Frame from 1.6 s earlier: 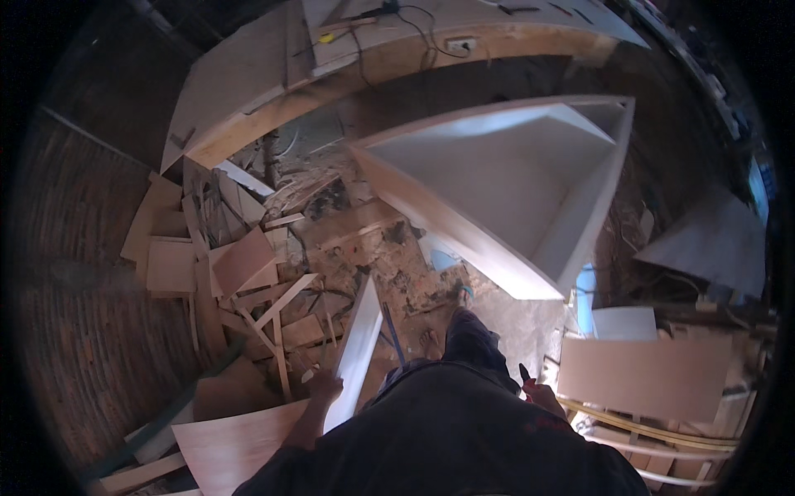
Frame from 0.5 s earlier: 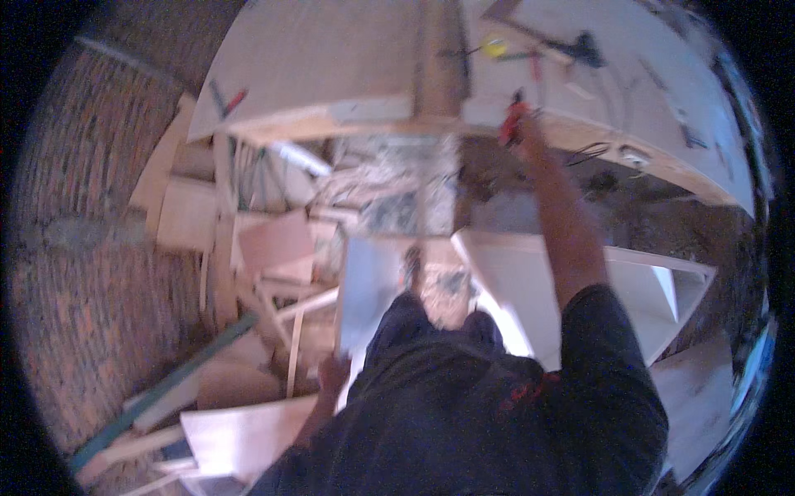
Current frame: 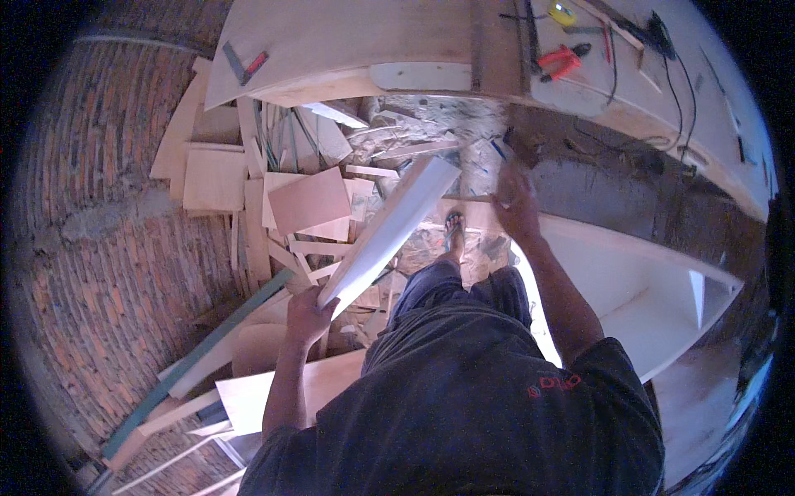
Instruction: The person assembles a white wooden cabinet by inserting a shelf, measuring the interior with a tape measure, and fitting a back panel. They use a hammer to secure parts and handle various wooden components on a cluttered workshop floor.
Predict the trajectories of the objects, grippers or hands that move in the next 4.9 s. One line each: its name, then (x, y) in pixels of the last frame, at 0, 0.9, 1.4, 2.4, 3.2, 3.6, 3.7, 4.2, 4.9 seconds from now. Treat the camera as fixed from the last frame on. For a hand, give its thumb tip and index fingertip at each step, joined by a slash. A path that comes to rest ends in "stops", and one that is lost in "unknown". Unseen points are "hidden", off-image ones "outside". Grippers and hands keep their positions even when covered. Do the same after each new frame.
white shelf panel: (388, 233) (510, 201) (680, 339) (665, 429) (644, 342) (623, 308) (618, 302) stops
left hand: (337, 302)/(330, 289) outside/(203, 469) (440, 72)/(432, 58) (454, 260)/(451, 251) (529, 276)/(529, 269) (619, 242)/(624, 227) (619, 241)/(623, 222) (626, 245)/(630, 222) (622, 250)/(630, 225)
right hand: (497, 193)/(508, 168) (533, 263)/(521, 246) (686, 475)/(701, 454) (655, 468)/(660, 466) (645, 367)/(644, 376) (625, 336)/(626, 337) (620, 334)/(622, 335) (618, 328)/(622, 329) (624, 318)/(624, 318)

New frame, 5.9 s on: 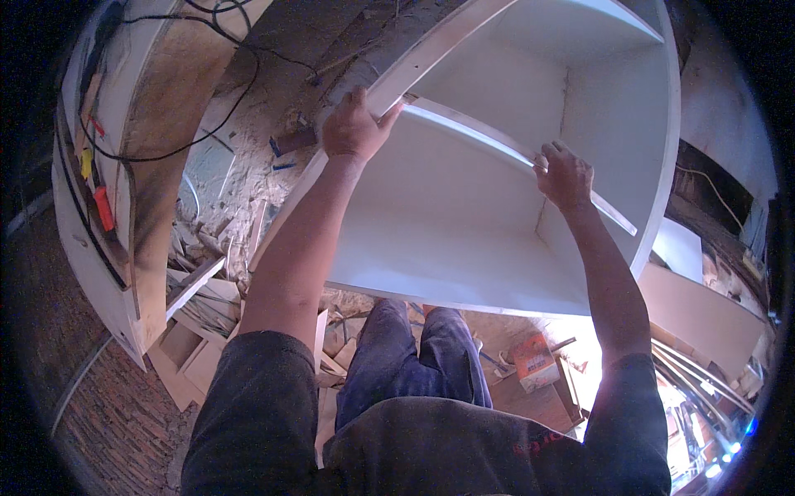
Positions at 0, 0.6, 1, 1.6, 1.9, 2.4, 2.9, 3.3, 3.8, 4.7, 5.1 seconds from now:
white shelf panel: (509, 151) (505, 149) (506, 149) (508, 146) (511, 147) (507, 144) (513, 151) (514, 148) (515, 141) (536, 156) (537, 156)
left hand: (401, 107)/(364, 94) (402, 107)/(363, 95) (403, 108)/(365, 95) (407, 112)/(369, 100) (398, 116)/(370, 102) (374, 113)/(365, 82) (373, 111)/(357, 81) (373, 115)/(358, 86) (391, 110)/(360, 90) (384, 103)/(350, 90) (376, 97)/(338, 94)
right hand: (540, 163)/(547, 157) (538, 165)/(543, 158) (533, 160)/(540, 157) (503, 147)/(514, 146) (500, 143)/(514, 142) (494, 133)/(507, 126) (495, 128)/(500, 119) (499, 128)/(501, 121) (494, 134)/(500, 123) (531, 172)/(541, 142) (573, 183)/(571, 174)

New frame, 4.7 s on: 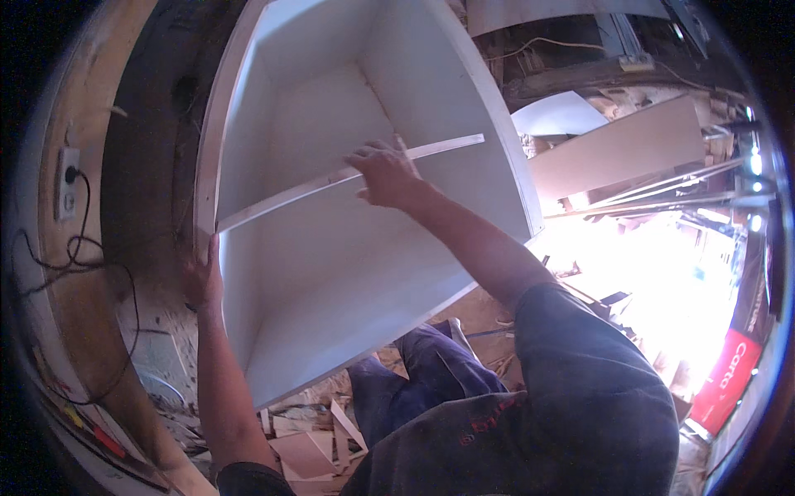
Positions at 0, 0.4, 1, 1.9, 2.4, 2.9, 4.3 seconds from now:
white shelf panel: (354, 174) (362, 169) (351, 149) (338, 165) (334, 166) (334, 174) (331, 177)
left hand: (218, 236)/(195, 239) (210, 234)/(190, 248) (213, 239)/(195, 250) (245, 236)/(210, 240) (236, 233)/(209, 234) (225, 224)/(201, 227) (228, 227)/(210, 232)
right hand: (361, 190)/(349, 159) (409, 161)/(402, 156) (409, 127)/(405, 123) (361, 158)/(359, 152) (360, 159)/(357, 150) (357, 164)/(355, 148) (351, 170)/(348, 156)

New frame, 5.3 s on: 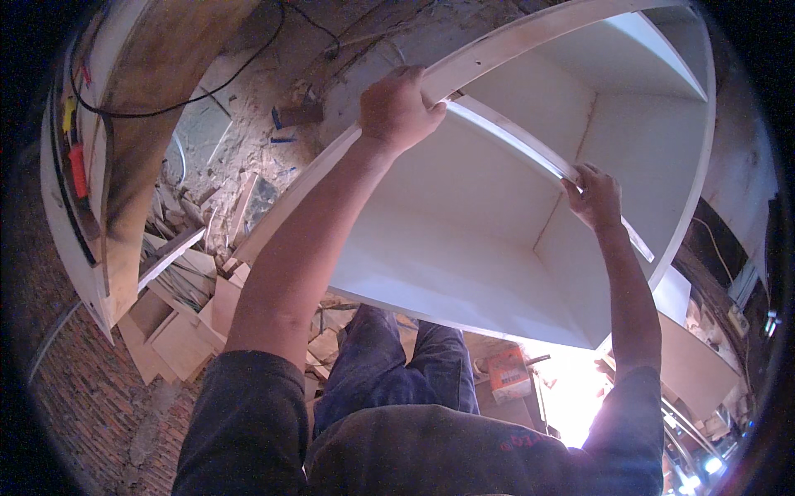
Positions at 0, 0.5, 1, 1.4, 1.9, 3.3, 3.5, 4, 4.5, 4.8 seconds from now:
white shelf panel: (547, 167) (547, 161) (552, 165) (553, 169) (567, 176) (559, 151) (563, 157) (573, 160) (563, 154) (565, 151)
left hand: (441, 104)/(422, 83) (439, 104)/(426, 84) (416, 125)/(381, 87) (395, 129)/(360, 115) (434, 90)/(389, 71) (456, 99)/(411, 70) (433, 93)/(397, 76) (427, 85)/(382, 64) (430, 83)/(382, 63) (421, 79)/(376, 61)
right hand: (567, 180)/(574, 170) (566, 173)/(577, 166) (558, 173)/(567, 163) (551, 173)/(550, 168) (547, 172)/(544, 162) (563, 158)/(566, 151) (556, 160)/(554, 152) (659, 208)/(624, 216) (637, 190)/(628, 189) (640, 186)/(632, 186)

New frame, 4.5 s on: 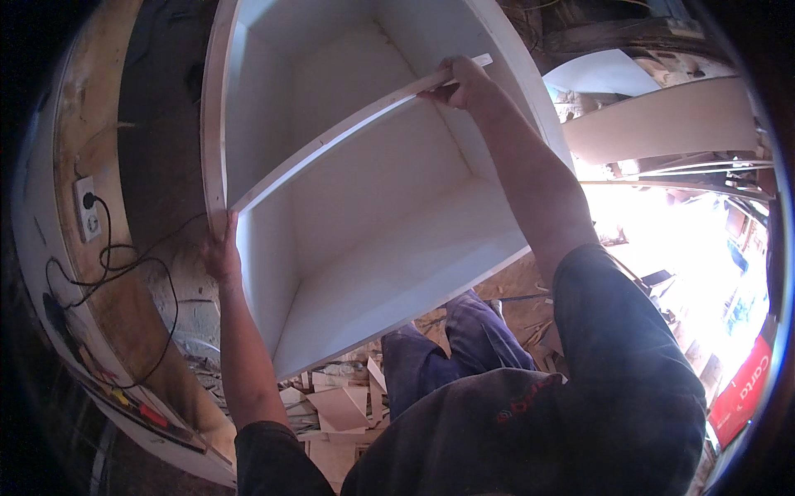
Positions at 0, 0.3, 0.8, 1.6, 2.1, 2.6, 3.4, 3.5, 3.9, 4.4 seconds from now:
white shelf panel: (358, 124) (356, 120) (361, 124) (333, 137) (344, 146) (344, 142) (340, 151) (339, 152) (334, 144) (326, 149)
left hand: (233, 214)/(215, 224) (231, 215)/(212, 225) (247, 209)/(225, 215) (235, 216)/(226, 210) (252, 212)/(234, 217) (247, 223)/(233, 217) (248, 221)/(236, 223) (248, 222)/(236, 223) (247, 219)/(233, 220) (247, 213)/(227, 192)
right hand: (439, 62)/(439, 68) (436, 57)/(438, 63) (451, 54)/(449, 69) (312, 164)/(300, 154) (315, 157)/(310, 151) (316, 154)/(313, 150) (315, 163)/(312, 162) (314, 163)/(311, 162) (312, 160)/(309, 159) (316, 161)/(304, 159)

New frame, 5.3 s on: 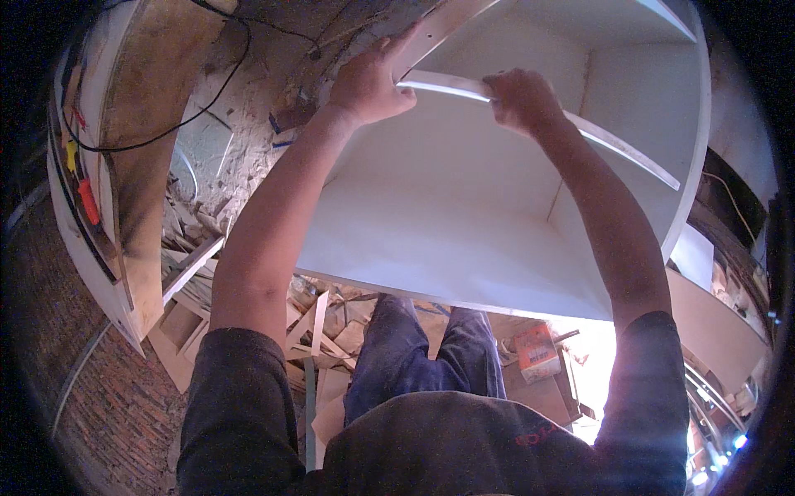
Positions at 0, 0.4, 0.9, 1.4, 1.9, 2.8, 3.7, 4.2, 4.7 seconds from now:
white shelf panel: (544, 112) (542, 110) (541, 112) (561, 116) (574, 123) (570, 120) (548, 114) stops
left hand: (404, 85)/(417, 21) (427, 81)/(437, 44) (419, 80)/(426, 20) (415, 80)/(414, 62) (407, 78)/(405, 62) (409, 80)/(406, 64) (412, 129)/(365, 34) (335, 304)/(278, 284) (272, 316)/(268, 315)
right hand: (501, 95)/(497, 90) (507, 96)/(503, 90) (507, 94)/(502, 87) (493, 103)/(488, 92) (598, 133)/(599, 120) (594, 133)/(593, 126) (572, 137)/(580, 95) (584, 178)/(615, 124) (558, 276)/(587, 247)

